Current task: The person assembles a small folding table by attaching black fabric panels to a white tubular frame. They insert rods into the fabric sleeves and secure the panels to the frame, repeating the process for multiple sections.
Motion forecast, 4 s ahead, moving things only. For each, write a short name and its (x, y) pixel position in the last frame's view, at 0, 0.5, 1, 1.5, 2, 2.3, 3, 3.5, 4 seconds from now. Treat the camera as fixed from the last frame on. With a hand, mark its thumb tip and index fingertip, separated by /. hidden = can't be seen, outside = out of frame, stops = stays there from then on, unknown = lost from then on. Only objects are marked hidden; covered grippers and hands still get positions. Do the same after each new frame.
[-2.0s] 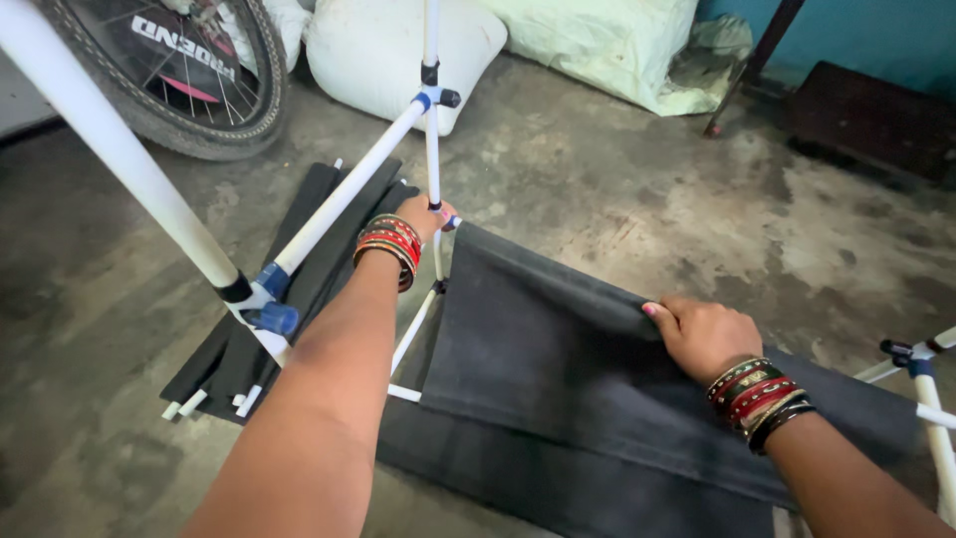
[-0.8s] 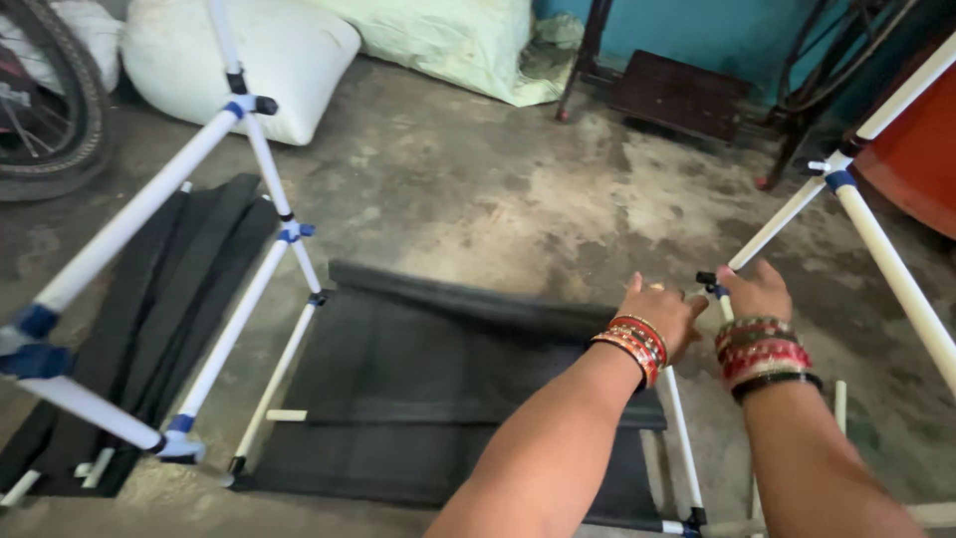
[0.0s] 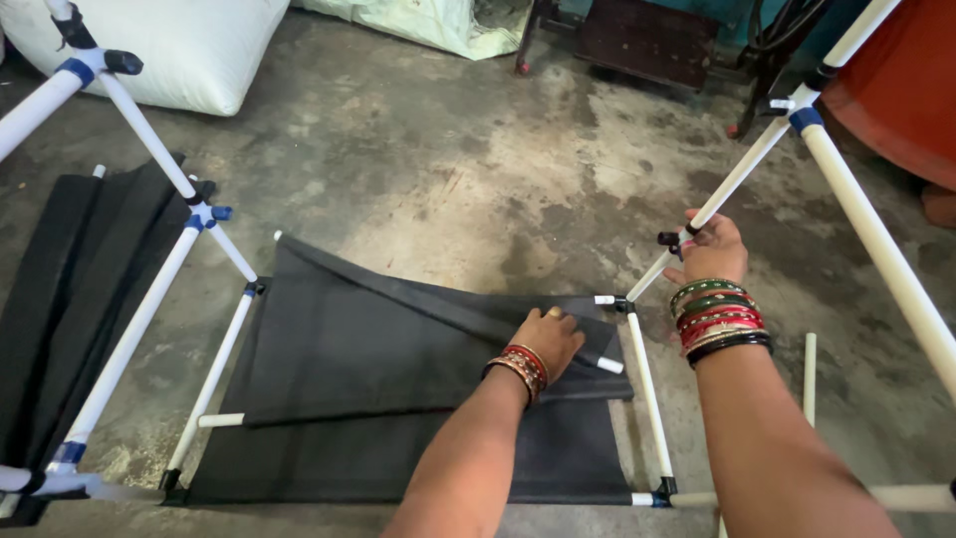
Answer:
black fabric shelf panel with rods: (411, 344) (432, 339) (431, 330) (421, 315) (443, 317) (440, 326) (418, 323) (424, 334) (409, 340)
white tubular side frame: (105, 224) (105, 224) (105, 224) (105, 224) (105, 224) (53, 233) (88, 209) (97, 204) (99, 204)
white tubular side frame: (844, 247) (848, 253) (846, 250) (840, 256) (787, 212) (731, 179) (682, 310) (682, 310) hidden
left hand: (567, 346)/(572, 343) (600, 249)/(617, 227) (598, 246)/(616, 232) (618, 251)/(623, 244) (427, 247)/(420, 210) (240, 251)/(237, 206) (224, 215)/(213, 207) (210, 201)/(202, 201) (223, 211)/(226, 207)
right hand: (688, 246)/(689, 216) (684, 248)/(684, 219) (679, 241)/(682, 215) (673, 246)/(678, 211) (667, 243)/(675, 218) (681, 246)/(686, 222) (499, 239)/(499, 201) (278, 239)/(285, 226) (292, 225)/(293, 213)

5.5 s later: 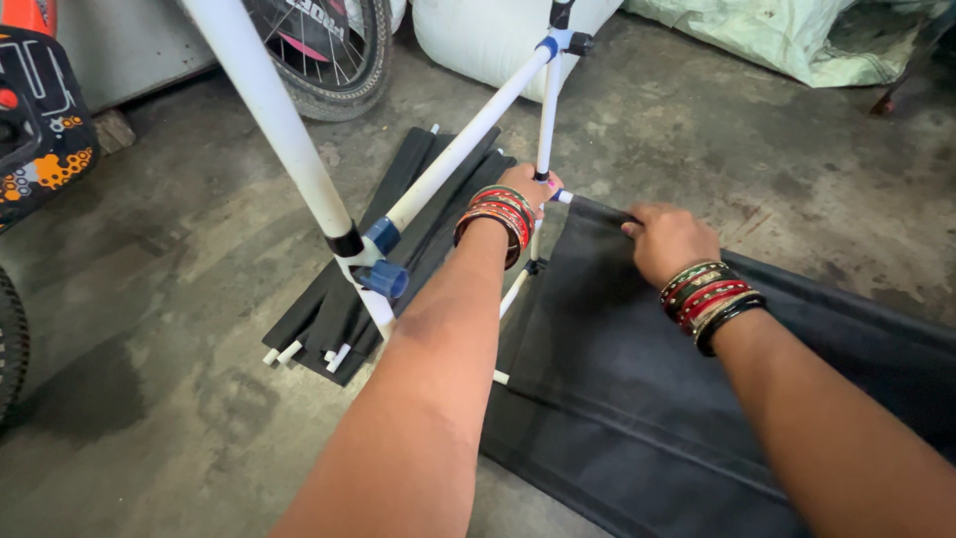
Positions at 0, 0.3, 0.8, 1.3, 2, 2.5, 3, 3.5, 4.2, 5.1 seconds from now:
black fabric shelf panel with rods: (702, 374) (696, 376) (688, 372) (680, 365) (683, 361) (688, 367) (686, 368) (694, 363) (691, 365) (713, 371)
right hand: (628, 224)/(631, 217) (625, 224)/(627, 215) (623, 224)/(627, 215) (628, 222)/(633, 217) (626, 224)/(631, 214) (630, 225)/(632, 217) (632, 225)/(632, 213) (640, 230)/(640, 220) (619, 217)/(633, 217) (644, 227)/(661, 222)

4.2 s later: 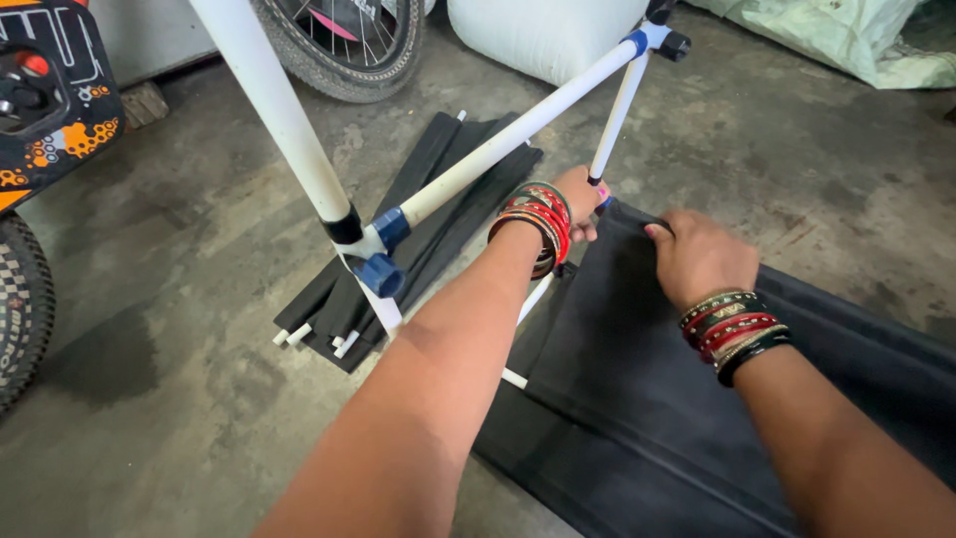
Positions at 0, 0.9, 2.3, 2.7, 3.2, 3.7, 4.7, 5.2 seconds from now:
black fabric shelf panel with rods: (717, 389) (741, 397) (741, 405) (733, 403) (729, 405) (726, 404) (732, 410) (739, 414)
right hand: (650, 225)/(666, 227) (678, 238)/(696, 233) (668, 240)/(683, 238) (669, 238)/(687, 241) (668, 240)/(690, 248) (671, 240)/(691, 249) (668, 242)/(688, 257) (663, 242)/(684, 249)

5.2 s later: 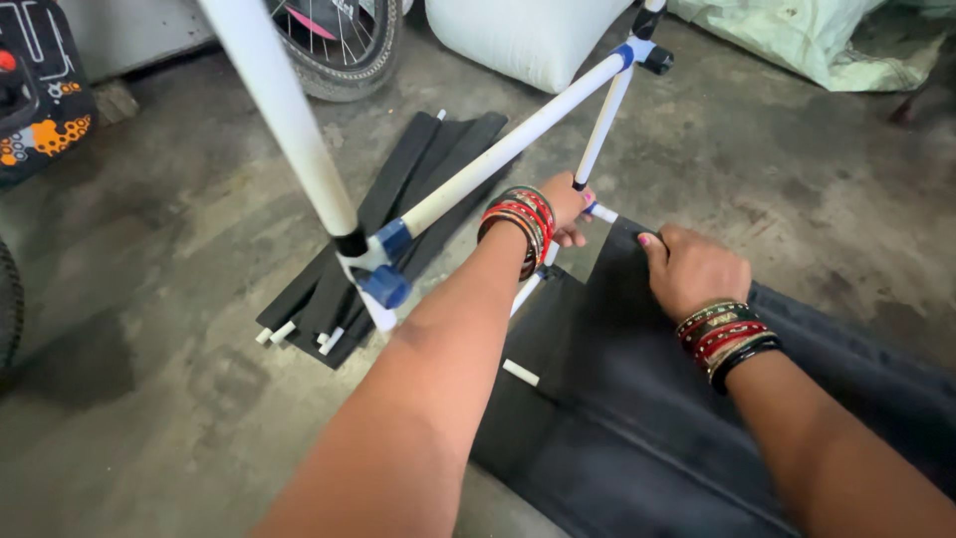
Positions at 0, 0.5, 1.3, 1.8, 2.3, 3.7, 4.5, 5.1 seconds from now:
black fabric shelf panel with rods: (717, 403) (753, 422) (795, 424) (841, 435) (867, 458) (865, 476) outside outside
white tubular side frame: (500, 154) (502, 171) (519, 232) (519, 232) (519, 232) (519, 232) (513, 228) (537, 234)
left hand: (591, 193)/(589, 200) (587, 237)/(589, 205) (532, 413)/(548, 397) (553, 417)/(561, 413) (528, 397)/(538, 399) (518, 353)/(531, 343) (472, 397)/(478, 388) (482, 373)/(486, 345)
right hand: (645, 238)/(665, 245) (754, 365)/(794, 305) outside outside outside outside outside/(717, 531) outside/(698, 531)

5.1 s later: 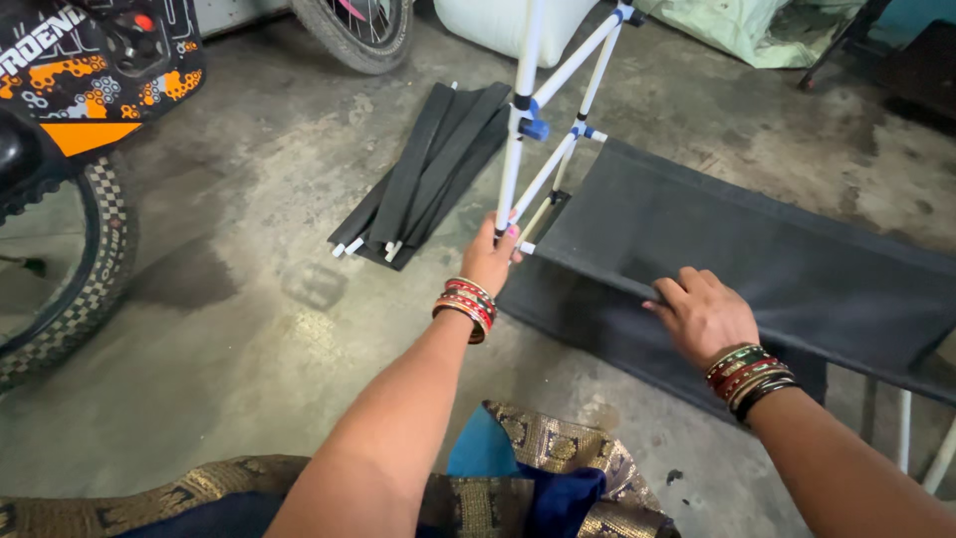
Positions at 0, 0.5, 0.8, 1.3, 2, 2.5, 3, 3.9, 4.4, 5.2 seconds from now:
black fabric shelf panel with rods: (747, 254) (742, 259) (738, 258) (734, 259) (742, 271) (749, 284) (761, 267) stops
white tubular side frame: (556, 112) (556, 115) (559, 116) (560, 119) (566, 104) (583, 167) stops
white tubular side frame: (926, 441) (926, 441) (926, 441) (926, 441) (926, 441) (926, 441) outside outside outside outside
black fabric shelf panel with rods: (627, 336) (627, 336) (627, 336) (627, 336) (627, 336) (627, 336) (687, 344) (662, 360) stops
left hand: (516, 229)/(515, 215) (520, 226)/(520, 213) (522, 227)/(521, 213) (524, 229)/(523, 214) (525, 226)/(517, 217) (578, 324)/(577, 321) (744, 419)/(748, 412) (839, 476)/(859, 477) (849, 485)/(863, 474) (851, 486)/(860, 472)
right hand: (649, 306)/(660, 290) (653, 304)/(657, 287) (651, 302)/(657, 287) (648, 299)/(657, 287) (636, 309)/(653, 300) (789, 430)/(811, 418) (924, 501)/(943, 519) (935, 490)/(919, 504) (926, 484)/(900, 509) (914, 483)/(890, 509)

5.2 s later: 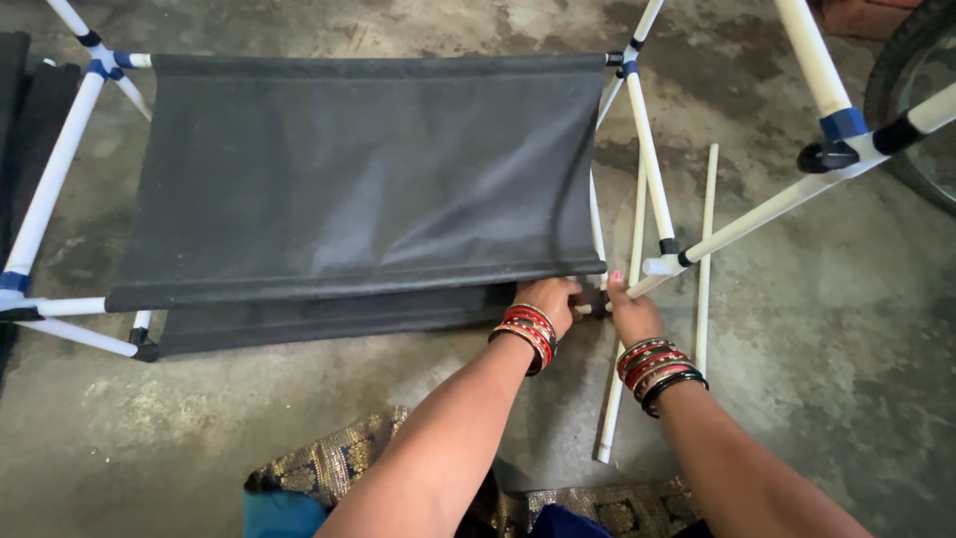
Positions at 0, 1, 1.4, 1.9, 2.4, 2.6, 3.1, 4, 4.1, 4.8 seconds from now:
black fabric shelf panel with rods: (366, 176) (366, 176) (366, 176) (366, 176) (355, 184) (343, 186) (326, 211) (313, 237) (315, 235) (326, 218)
white tubular side frame: (739, 149) (742, 157) (743, 158) (732, 154) (727, 148) (748, 156) (835, 211) (787, 193) (785, 197) (777, 210)
left hand: (575, 310)/(579, 292) (570, 319)/(576, 303) (556, 315)/(577, 306) (559, 311)/(571, 310) (574, 276)/(580, 262) (553, 272)/(555, 266) (550, 272)/(585, 242) (579, 276)/(603, 261) (578, 288)/(611, 261) (562, 296)/(576, 279)
right hand: (614, 278)/(613, 300) (608, 281)/(608, 298) (599, 311)/(608, 287) (595, 311)/(603, 292) (633, 278)/(653, 249) (627, 268)/(640, 271) (649, 272)/(675, 254) (657, 251)/(657, 241) (658, 251)/(659, 243) (659, 261)/(661, 248)

